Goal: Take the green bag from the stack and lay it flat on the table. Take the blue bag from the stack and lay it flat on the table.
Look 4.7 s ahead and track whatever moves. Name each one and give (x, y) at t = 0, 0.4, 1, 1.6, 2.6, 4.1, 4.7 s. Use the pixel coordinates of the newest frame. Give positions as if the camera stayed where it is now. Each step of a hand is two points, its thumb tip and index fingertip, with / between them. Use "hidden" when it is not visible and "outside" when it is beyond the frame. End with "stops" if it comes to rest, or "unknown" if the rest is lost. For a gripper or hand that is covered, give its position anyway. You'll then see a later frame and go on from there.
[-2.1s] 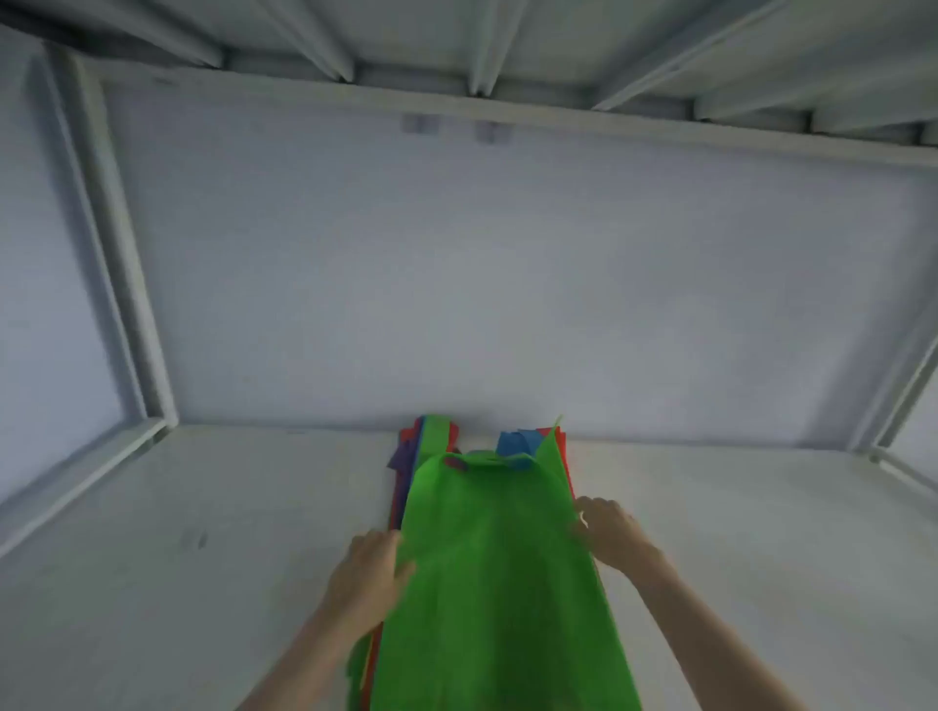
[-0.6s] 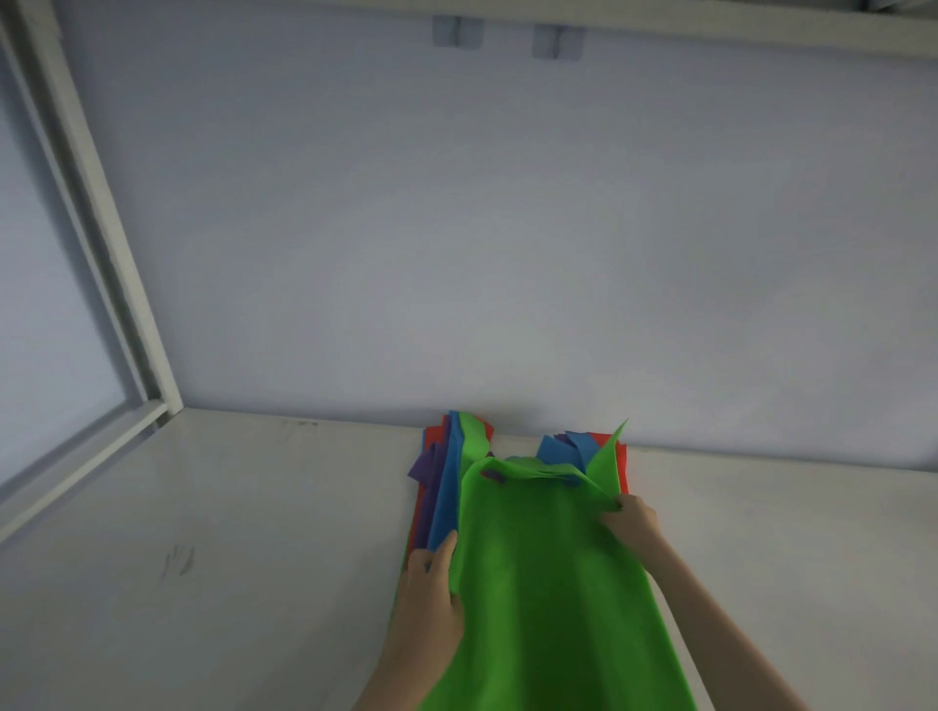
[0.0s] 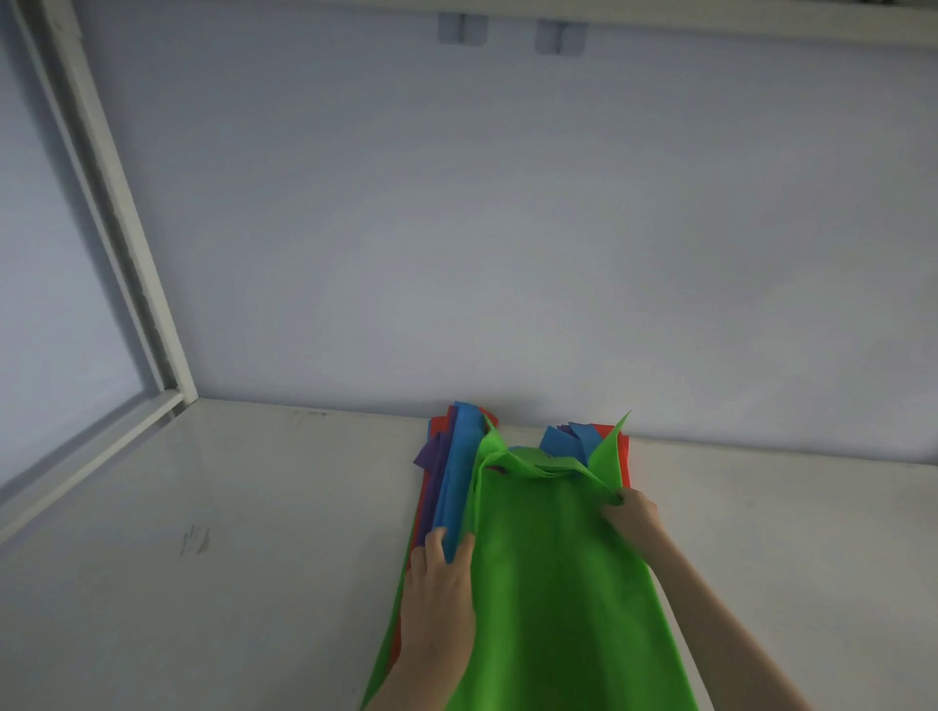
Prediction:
green bag: (557, 601) (549, 605) (492, 626) (484, 633) (121, 580) (160, 584) (160, 584)
blue bag: (456, 484) (456, 484) (456, 484) (456, 484) (456, 484) (456, 484) (544, 611)
left hand: (454, 559)/(467, 504) (456, 570)/(449, 528) (385, 582)/(384, 575) (384, 596)/(394, 601) (31, 574)/(27, 585) (210, 516)/(216, 524) (461, 556)/(437, 541)
right hand: (605, 508)/(607, 512) (611, 512)/(615, 504) (569, 520)/(575, 526) (562, 528)/(559, 534) (291, 505)/(298, 504) (393, 463)/(382, 458) (614, 530)/(619, 503)

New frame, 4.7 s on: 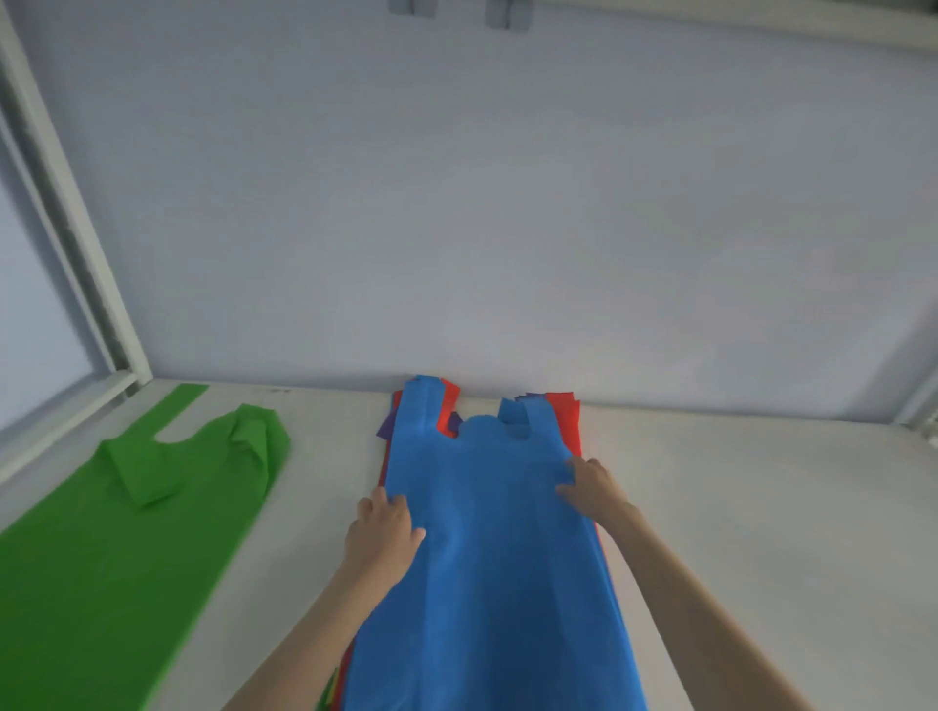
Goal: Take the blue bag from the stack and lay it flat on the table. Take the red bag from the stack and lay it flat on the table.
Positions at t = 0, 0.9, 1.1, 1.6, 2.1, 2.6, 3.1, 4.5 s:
blue bag: (495, 557) (510, 545) (526, 544) (539, 550) (770, 488) (778, 552) (791, 553) (913, 546)
red bag: (566, 418) (566, 418) (566, 418) (566, 418) (566, 418) (566, 418) (566, 418) (482, 559)
left hand: (420, 514)/(398, 503) (415, 508)/(393, 490) (439, 523)/(417, 522) (443, 518)/(445, 522) (644, 453)/(665, 453) (658, 548)/(641, 562) (652, 557)/(665, 563) (404, 517)/(370, 502)
right hand: (563, 486)/(569, 463) (597, 455)/(590, 449) (605, 464)/(597, 459) (597, 468)/(596, 473) (780, 412)/(763, 406) (778, 490)/(766, 485) (775, 488)/(765, 484) (555, 473)/(586, 465)

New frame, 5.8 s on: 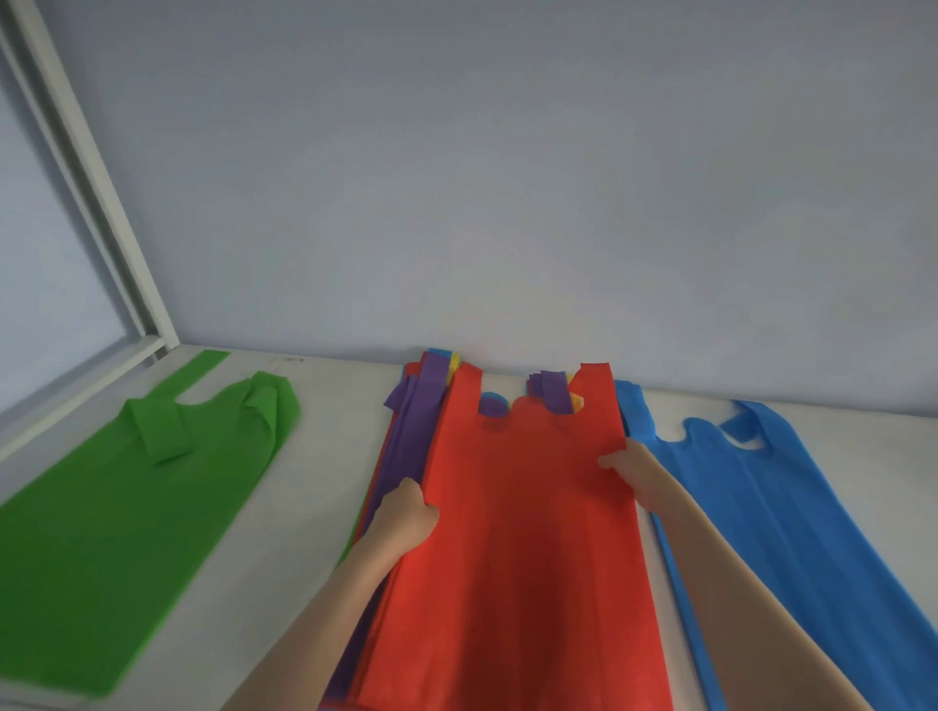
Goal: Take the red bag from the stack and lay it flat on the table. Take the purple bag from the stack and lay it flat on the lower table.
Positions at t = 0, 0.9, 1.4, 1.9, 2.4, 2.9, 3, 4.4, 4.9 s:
red bag: (520, 542) outside outside outside (891, 480) stops
purple bag: (410, 432) (410, 432) (410, 432) (410, 432) (410, 432) (410, 432) (460, 541) (468, 545) (464, 551)
left hand: (424, 503)/(415, 498) outside/(937, 368) (926, 549)/(921, 549) (916, 546)/(919, 549) (797, 473)/(794, 479) (411, 473)/(384, 468) (373, 487)/(340, 484) (392, 490)/(369, 467) (392, 490)/(369, 469)
right hand: (602, 470)/(598, 457) outside outside outside outside/(918, 433) (610, 443)/(604, 451) (575, 461)/(573, 467) (550, 459)/(539, 421) (536, 477)/(527, 467)

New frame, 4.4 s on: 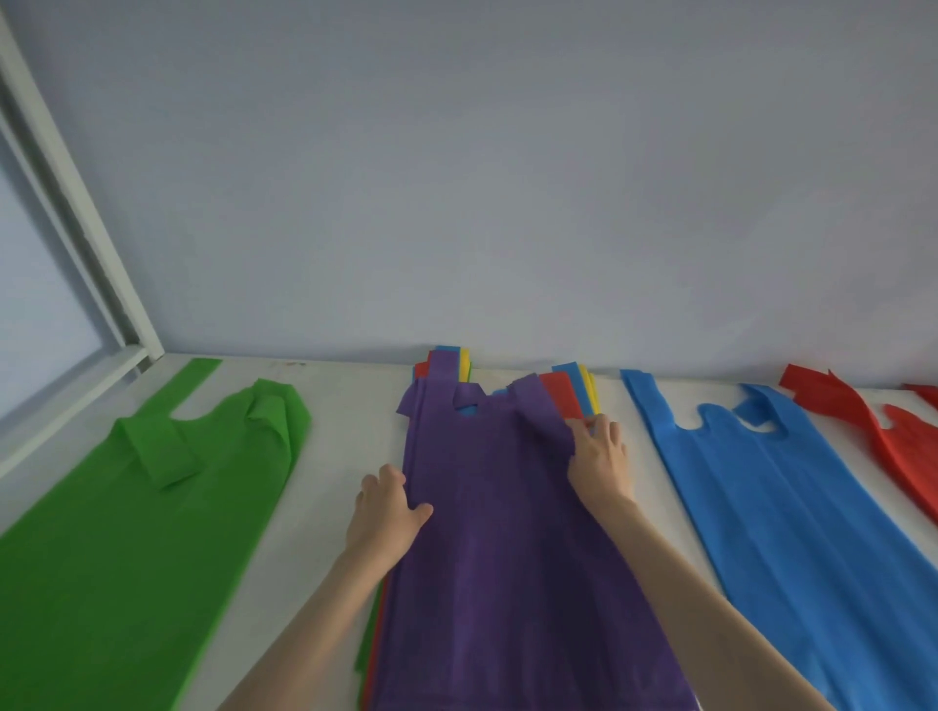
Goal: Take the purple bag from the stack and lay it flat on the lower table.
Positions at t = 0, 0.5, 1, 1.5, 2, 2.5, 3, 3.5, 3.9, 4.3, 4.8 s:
purple bag: (506, 550) (502, 556) (507, 551) (526, 554) (540, 556) (536, 578) (521, 686) outside outside outside outside
left hand: (426, 500)/(398, 477) (426, 500)/(398, 479) (426, 501)/(398, 478) (429, 505)/(400, 486) (446, 510)/(421, 507) (442, 511)/(430, 514) (411, 606)/(389, 588) outside outside outside outside/(112, 710)
right hand: (583, 456)/(568, 418) (571, 476)/(559, 466) (564, 450)/(566, 412) (589, 454)/(590, 448) (606, 434)/(610, 451) (604, 459)/(612, 470) (612, 511)/(615, 530) outside outside outside (304, 611)/(315, 603)

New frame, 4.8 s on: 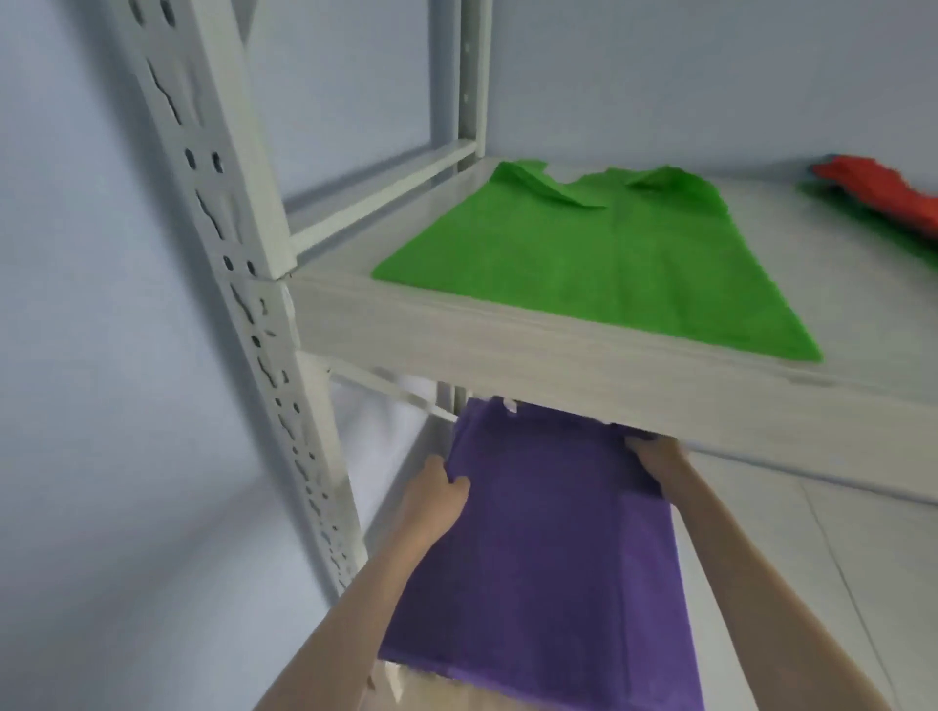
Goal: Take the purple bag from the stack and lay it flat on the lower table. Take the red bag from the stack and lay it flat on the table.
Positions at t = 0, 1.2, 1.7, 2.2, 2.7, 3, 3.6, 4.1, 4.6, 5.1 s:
purple bag: (545, 550) (544, 591) (544, 591) (544, 591) (544, 591) hidden hidden hidden hidden hidden
red bag: (894, 194) (894, 194) (894, 194) (894, 194) (894, 194) outside outside outside outside outside
left hand: (459, 476)/(453, 474) (461, 530)/(451, 537) (597, 567)/(567, 568) outside outside outside outside/(925, 228) outside outside outside
right hand: (624, 442)/(624, 444) (598, 518)/(592, 520) (800, 577)/(761, 595) outside outside outside outside outside outside outside

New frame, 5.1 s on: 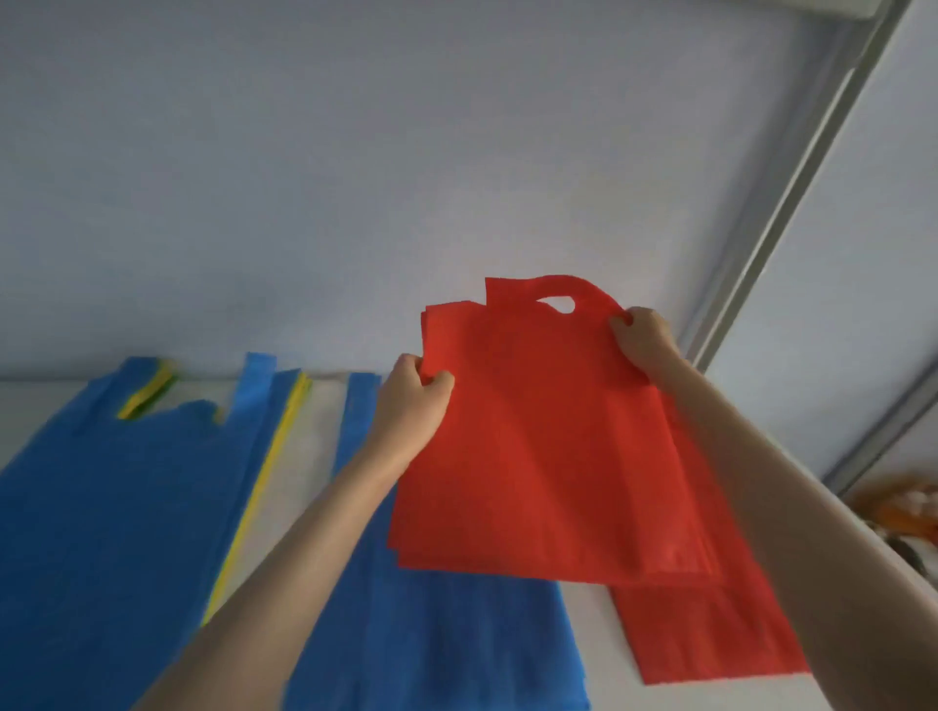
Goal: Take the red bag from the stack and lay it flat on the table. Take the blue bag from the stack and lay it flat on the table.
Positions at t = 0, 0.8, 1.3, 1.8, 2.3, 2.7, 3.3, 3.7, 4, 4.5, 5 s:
red bag: (542, 440) (669, 513) (640, 483) stops
blue bag: (117, 528) (117, 528) (117, 528) (117, 528) (145, 576) (126, 584) (174, 569) (179, 564) (304, 461) (433, 531) (427, 538)
left hand: (440, 369)/(439, 369) (598, 505)/(575, 505) (453, 452)/(448, 452) (198, 478)/(188, 474) outside outside outside (3, 558)/outside (150, 396)/(150, 403) (333, 524)/(322, 528) (298, 517)/(292, 520)
right hand: (616, 319)/(619, 331) (712, 445)/(711, 445) (605, 410)/(595, 402) (396, 421)/(395, 408) (222, 486)/(256, 477) (157, 485)/(191, 460) (240, 484)/(261, 484) (261, 469)/(296, 456) (382, 349)/(406, 331) (503, 475)/(517, 465) (510, 449)/(516, 428)

